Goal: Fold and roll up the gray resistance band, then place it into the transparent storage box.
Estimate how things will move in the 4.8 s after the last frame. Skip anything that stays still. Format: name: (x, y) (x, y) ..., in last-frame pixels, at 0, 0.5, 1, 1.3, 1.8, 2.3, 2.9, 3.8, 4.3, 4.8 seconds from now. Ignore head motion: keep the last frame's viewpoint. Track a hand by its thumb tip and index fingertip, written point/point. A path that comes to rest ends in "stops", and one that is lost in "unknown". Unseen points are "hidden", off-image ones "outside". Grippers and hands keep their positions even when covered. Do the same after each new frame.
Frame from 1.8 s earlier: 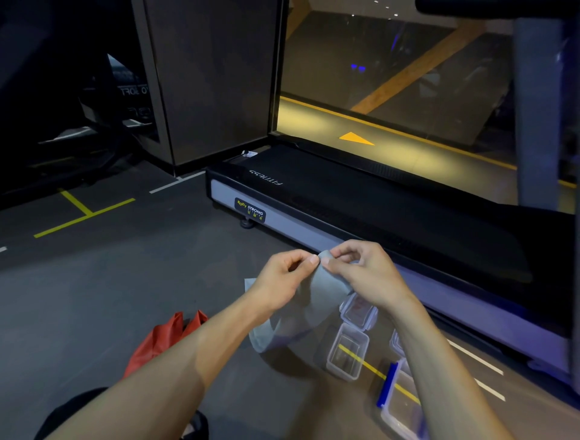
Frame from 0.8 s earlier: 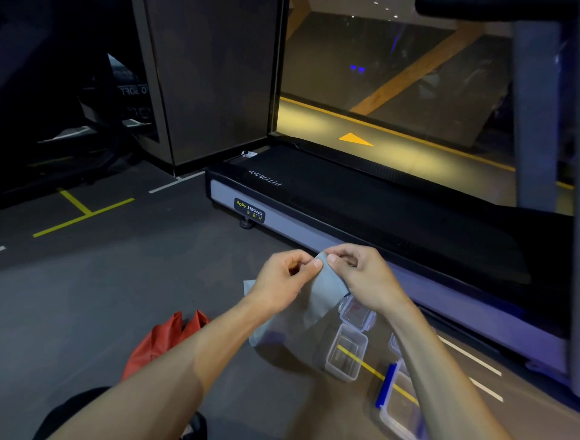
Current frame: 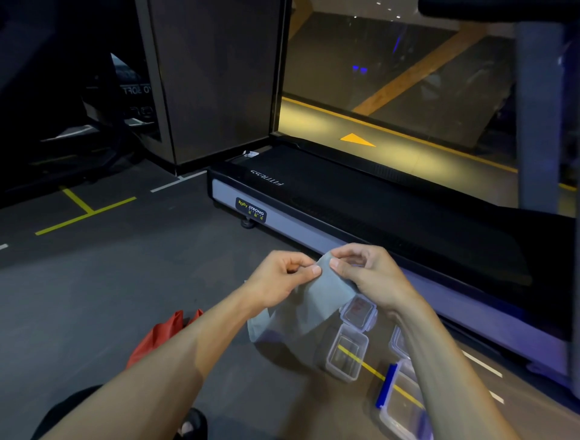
left hand: (319, 267)/(321, 275) (319, 265)/(318, 272) (318, 262)/(318, 267) (316, 266)/(316, 276) (316, 265)/(314, 274) (317, 262)/(318, 272) (314, 261)/(315, 267) (313, 257)/(317, 263) (313, 253)/(314, 260) (313, 258)/(309, 269)
right hand: (329, 260)/(326, 257) (329, 259)/(320, 257) (315, 266)/(323, 252) (324, 260)/(323, 254) (326, 260)/(321, 252) (313, 267)/(317, 256) (314, 261)/(318, 252) (322, 254)/(326, 247) (318, 249)/(315, 257) (322, 254)/(311, 258)

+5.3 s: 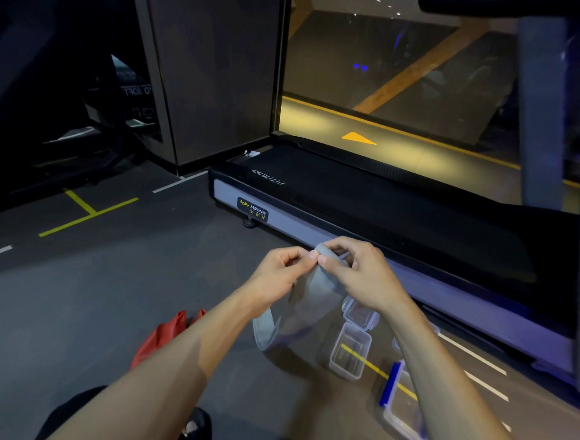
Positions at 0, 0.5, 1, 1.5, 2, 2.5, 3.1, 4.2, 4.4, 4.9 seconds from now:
left hand: (320, 251)/(321, 267) (318, 247)/(321, 263) (314, 250)/(316, 259) (316, 251)/(316, 250) (318, 248)/(319, 250) (315, 245)/(318, 249) (323, 244)/(319, 252) stops
right hand: (320, 256)/(317, 253) (324, 245)/(326, 239) (323, 248)/(317, 252) (315, 256)/(321, 251) (317, 255)/(321, 251) (321, 245)/(322, 243) (318, 255)/(318, 255) (325, 244)/(329, 244) (326, 245)/(327, 246) (321, 253)/(324, 249)

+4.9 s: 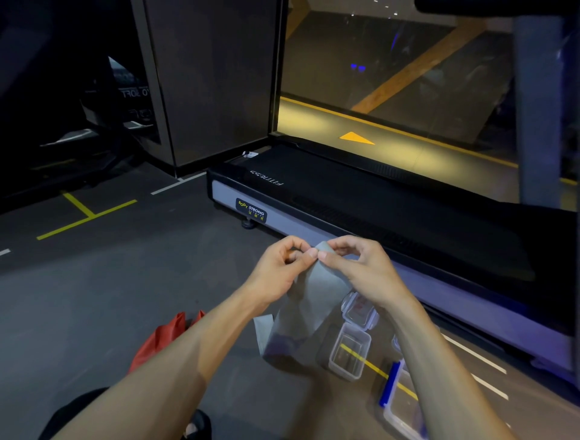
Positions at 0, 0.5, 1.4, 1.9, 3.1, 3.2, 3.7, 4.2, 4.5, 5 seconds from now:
right hand: (318, 253)/(321, 249) (322, 243)/(327, 243) (323, 246)/(318, 248) (326, 244)/(318, 236) (315, 252)/(328, 242) (316, 252)/(328, 240) (318, 249)/(320, 250) stops

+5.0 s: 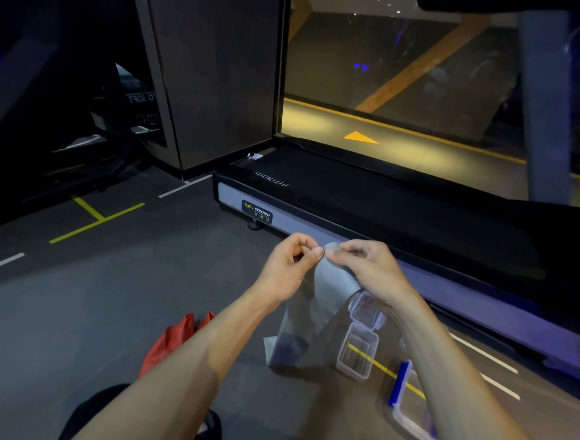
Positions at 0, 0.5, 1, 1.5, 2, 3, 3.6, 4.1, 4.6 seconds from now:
left hand: (321, 248)/(319, 252) (319, 249)/(320, 253) (324, 251)/(326, 257) (322, 247)/(318, 258) (328, 242)/(319, 268) (318, 243)/(322, 246) (320, 244)/(322, 249) (322, 246)/(313, 258) (321, 249)/(319, 255)
right hand: (326, 251)/(325, 254) (317, 257)/(321, 250) (325, 253)/(332, 250) (327, 245)/(324, 249) (332, 239)/(335, 230) (331, 241)/(325, 240) (324, 249)/(329, 244) (326, 247)/(324, 251) (319, 253)/(314, 266)

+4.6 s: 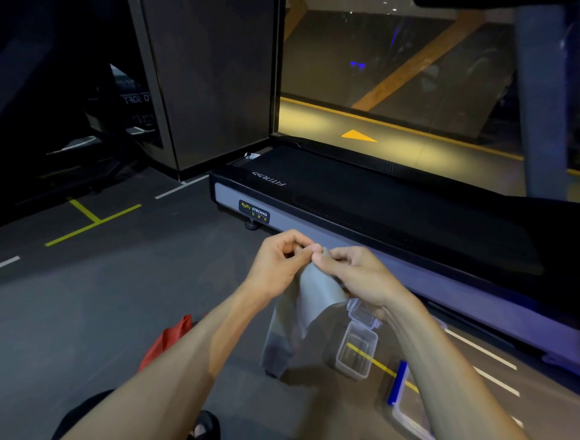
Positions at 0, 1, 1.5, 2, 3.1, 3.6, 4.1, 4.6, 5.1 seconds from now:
gray resistance band: (301, 313) (302, 314) (306, 310) (302, 311) (307, 314) (303, 317) (315, 314) (303, 315) (313, 315)
left hand: (316, 248)/(314, 254) (315, 247)/(312, 254) (313, 239)/(315, 243) (308, 237)/(310, 244) (318, 248)/(313, 254) (313, 249)/(316, 248) (314, 245)/(307, 254) (314, 250)/(314, 248) (314, 251)/(311, 254)
right hand: (314, 253)/(309, 266) (316, 259)/(314, 257) (322, 246)/(321, 241) (325, 243)/(319, 245) (316, 249)/(313, 261) (318, 249)/(325, 246) (321, 243)/(314, 261) (322, 246)/(324, 250) (319, 246)/(316, 265)

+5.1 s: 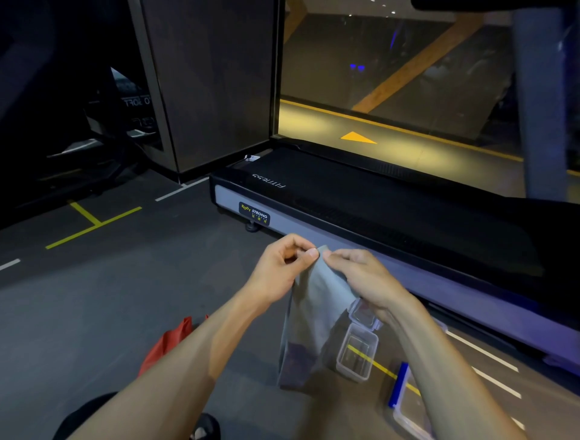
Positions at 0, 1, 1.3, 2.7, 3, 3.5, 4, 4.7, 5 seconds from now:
left hand: (313, 252)/(311, 256) (315, 251)/(316, 250) (313, 247)/(316, 247) (315, 248)/(316, 254) (313, 250)/(319, 248) (313, 245)/(315, 253) (311, 248)/(318, 247) (311, 245)/(319, 246) (312, 246)/(315, 255)
right hand: (319, 248)/(316, 267) (321, 250)/(321, 249) (326, 244)/(319, 253) (312, 260)/(316, 255) (316, 252)/(325, 250) (322, 247)/(320, 246) (318, 245)/(315, 246) (319, 250)/(320, 244) (309, 256)/(316, 249)

